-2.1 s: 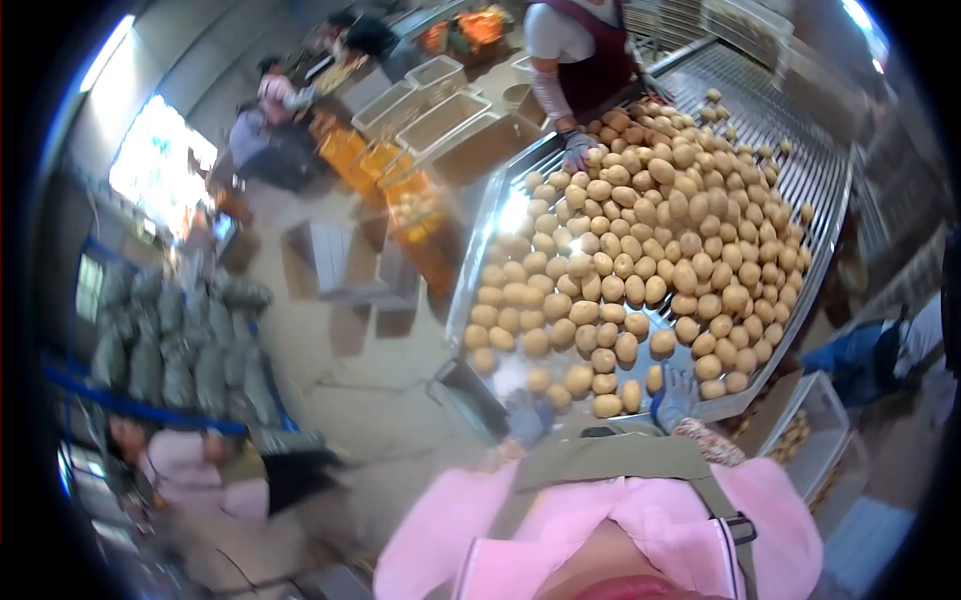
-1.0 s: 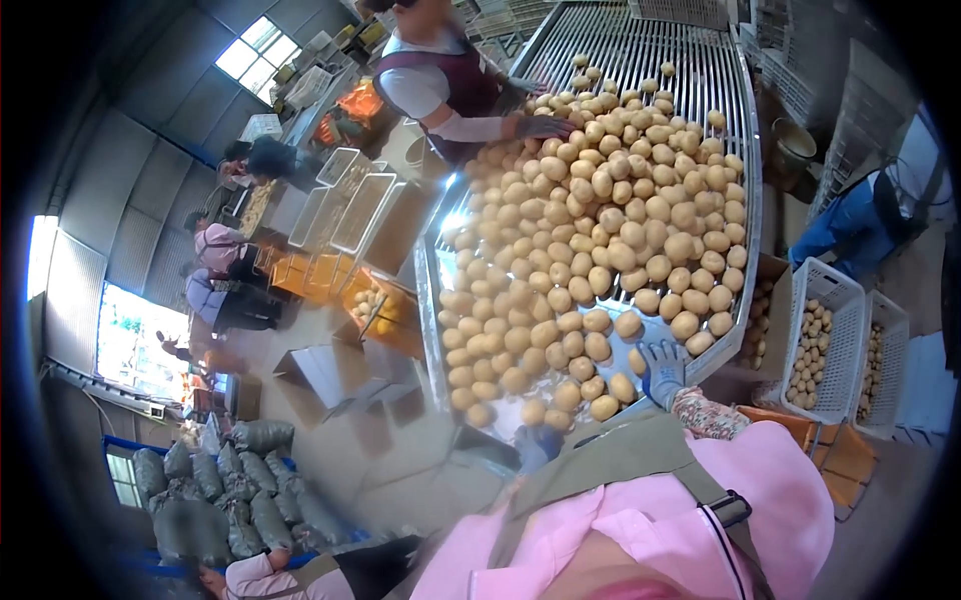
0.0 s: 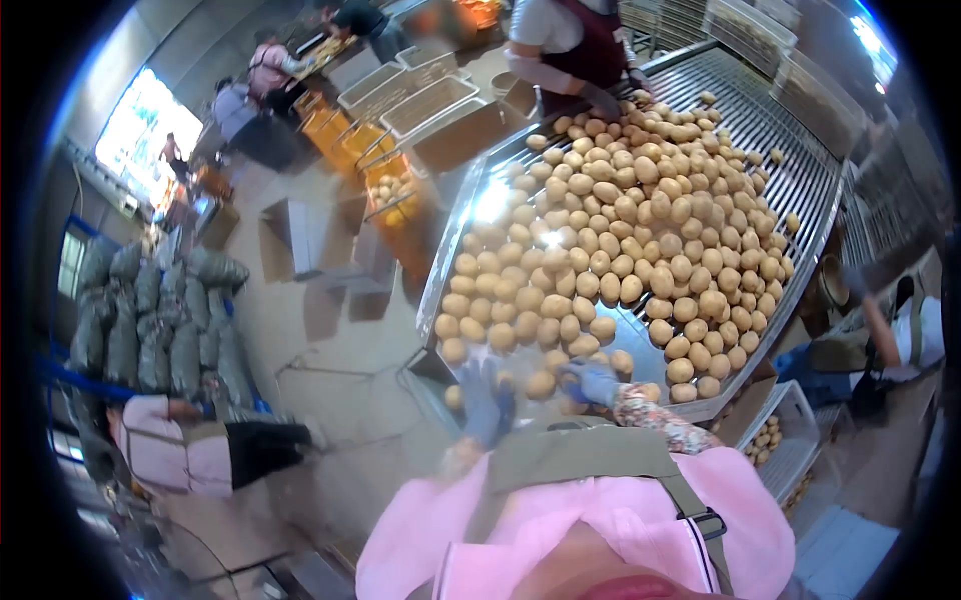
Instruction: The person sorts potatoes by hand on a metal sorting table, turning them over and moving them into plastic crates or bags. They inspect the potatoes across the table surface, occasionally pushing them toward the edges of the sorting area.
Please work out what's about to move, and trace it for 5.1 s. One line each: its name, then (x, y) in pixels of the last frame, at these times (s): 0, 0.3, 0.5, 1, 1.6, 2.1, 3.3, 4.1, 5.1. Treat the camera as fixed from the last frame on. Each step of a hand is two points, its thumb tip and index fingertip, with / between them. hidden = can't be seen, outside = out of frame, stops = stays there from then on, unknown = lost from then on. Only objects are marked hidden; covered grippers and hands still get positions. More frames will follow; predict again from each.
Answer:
oval yellow potato: (596, 364) (573, 401) (601, 396) (542, 403) hidden hidden hidden hidden hidden
oval yellow potato: (572, 402) (551, 404) (575, 403) (519, 404) hidden hidden hidden hidden hidden
round yellow potato: (539, 384) (539, 384) (539, 384) (500, 390) hidden hidden hidden hidden hidden
small oblong yellow potato: (620, 361) (577, 339) (603, 332) (553, 346) hidden hidden hidden hidden hidden
left hand: (501, 384)/(488, 360) (502, 394)/(479, 376) (488, 415)/(468, 401) (482, 385)/(461, 370) (527, 355)/(514, 330) (474, 403)/(454, 386) (540, 372)/(523, 339) (528, 366)/(506, 344) (528, 389)/(513, 362)
right hand: (567, 386)/(558, 371) (538, 350)/(541, 349) (619, 383)/(612, 360) (515, 376)/(507, 361) (547, 389)/(555, 383) (596, 377)/(589, 368) (563, 393)/(563, 366) (568, 381)/(563, 374) (582, 356)/(576, 346)

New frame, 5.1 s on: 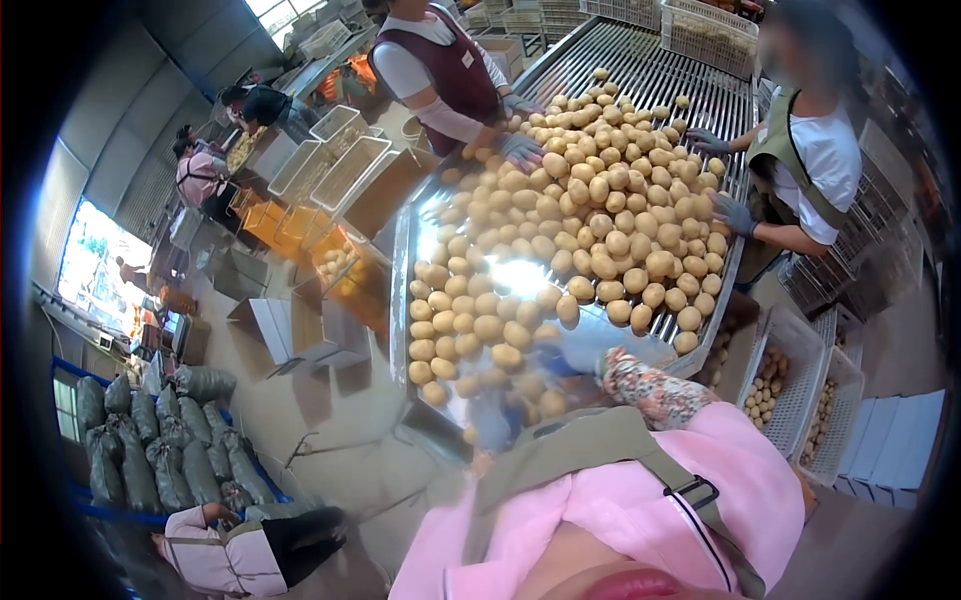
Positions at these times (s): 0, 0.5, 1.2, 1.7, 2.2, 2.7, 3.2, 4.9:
left hand: (512, 405)/(490, 385) (489, 422)/(460, 403) (535, 417)/(513, 386) (539, 412)/(514, 386) (539, 414)/(515, 389) (531, 414)/(506, 389) (490, 432)/(474, 411) (486, 396)/(473, 384)
right hand: (544, 358)/(537, 350) (571, 384)/(564, 380) (616, 309)/(624, 276) (593, 218)/(591, 202) (552, 343)/(542, 323) (592, 383)/(576, 367) (559, 299)/(553, 299) (577, 397)/(576, 388)

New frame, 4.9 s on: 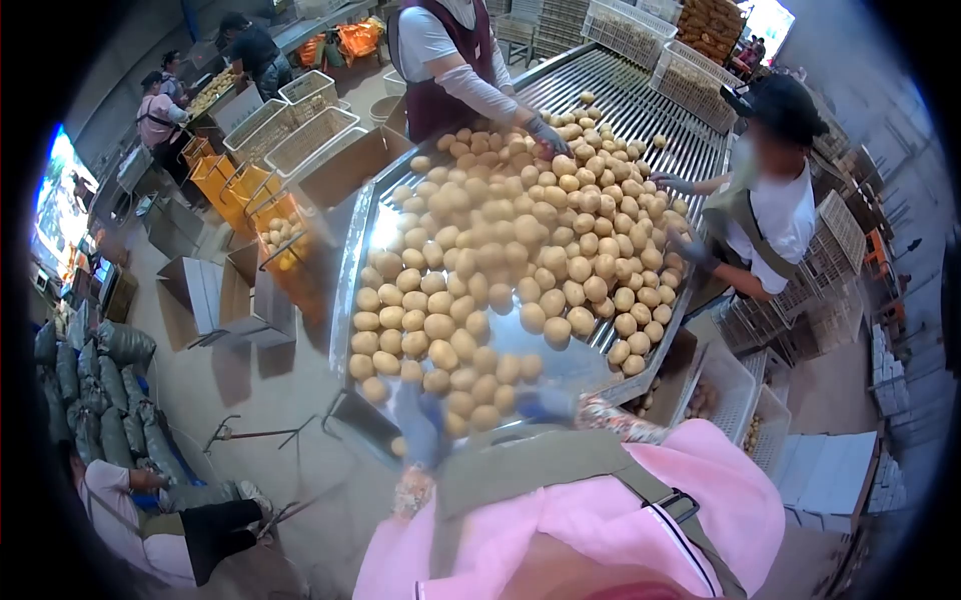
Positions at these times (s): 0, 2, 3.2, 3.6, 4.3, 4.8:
left hand: (434, 396)/(420, 383) (407, 422)/(385, 403) (438, 376)/(401, 357) (438, 426)/(409, 406) (482, 410)/(448, 382) (480, 410)/(449, 383)
right hand: (520, 407)/(519, 397) (503, 307)/(493, 309) (477, 396)/(462, 378) (557, 361)/(548, 351) (552, 395)/(552, 381) (551, 395)/(551, 383)

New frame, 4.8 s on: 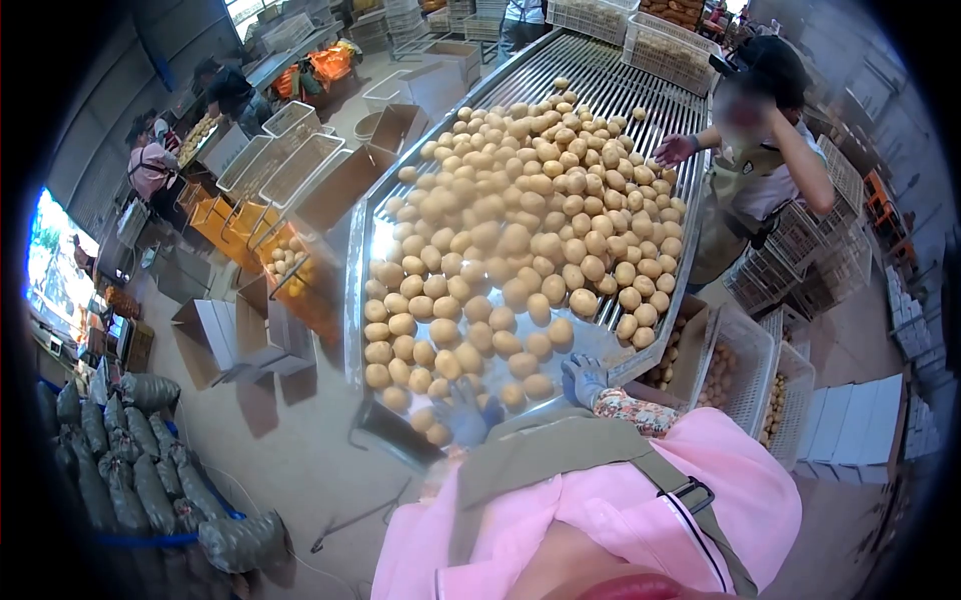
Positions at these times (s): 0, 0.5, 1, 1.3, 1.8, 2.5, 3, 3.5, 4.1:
round yellow potato: (560, 334) (560, 334) (560, 334) (560, 334) (560, 334) (560, 334) (560, 334) (560, 334) (518, 344)
right hand: (566, 379)/(564, 368) (567, 380)/(564, 369) (566, 378)/(563, 368) (567, 378)/(563, 368) (566, 378)/(563, 367) (566, 378)/(564, 368) (567, 377)/(564, 368) (549, 356)/(546, 357) (513, 350)/(506, 339)

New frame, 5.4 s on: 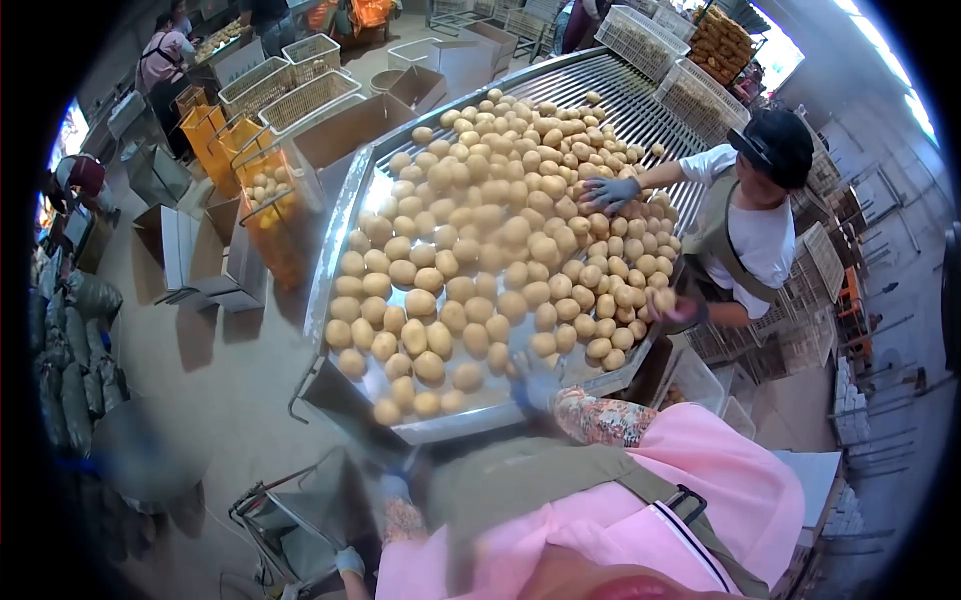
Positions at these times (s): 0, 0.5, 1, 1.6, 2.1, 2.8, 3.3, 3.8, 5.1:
left hand: (402, 479)/(393, 476) (413, 470)/(393, 463) (417, 478)/(400, 459) (410, 473)/(404, 466) (406, 423)/(398, 413) (404, 429)/(395, 418) (402, 433)/(393, 420) (395, 436)/(386, 422) (394, 392)/(384, 369)
right hand: (513, 388)/(516, 356) (513, 388)/(515, 357) (514, 383)/(511, 359) (517, 387)/(514, 364) (509, 387)/(512, 357) (508, 388)/(514, 358) (510, 385)/(513, 360) (508, 386)/(513, 360) (526, 362)/(521, 359)

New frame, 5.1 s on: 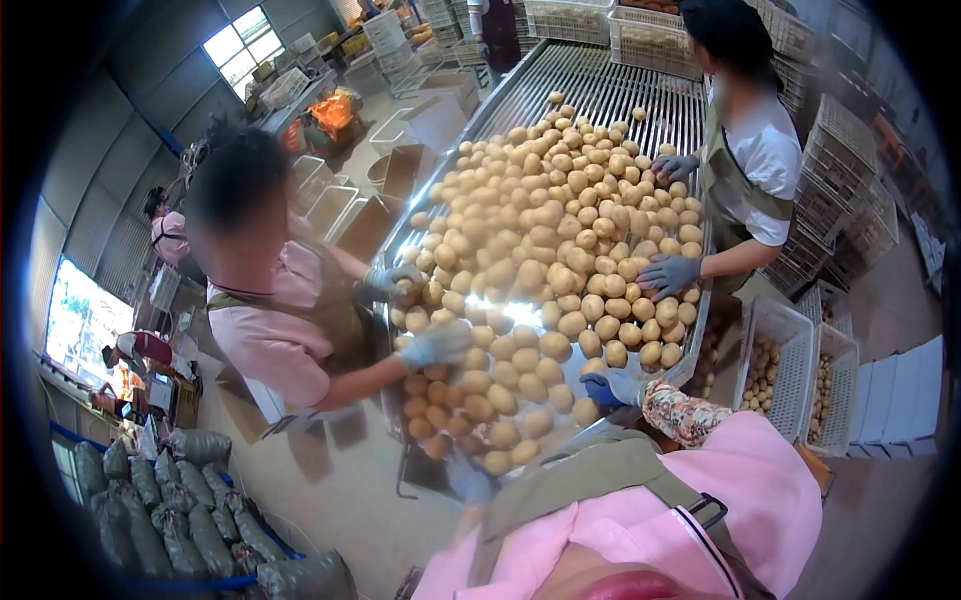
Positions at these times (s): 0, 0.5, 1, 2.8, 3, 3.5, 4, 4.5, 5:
left hand: (471, 458)/(455, 442) (513, 456)/(494, 436) (495, 451)/(474, 433) (488, 441)/(460, 426) (475, 469)/(454, 458) (519, 463)/(494, 443) (517, 461)/(497, 447) (505, 464)/(480, 457) (479, 426)/(482, 419)
right hand: (585, 391)/(582, 387) (538, 394)/(535, 394) (559, 422)/(552, 410) (556, 373)/(552, 367) (584, 364)/(580, 353) (528, 391)/(512, 383) (544, 408)/(542, 381) (523, 438)/(519, 438) (545, 406)/(540, 413)

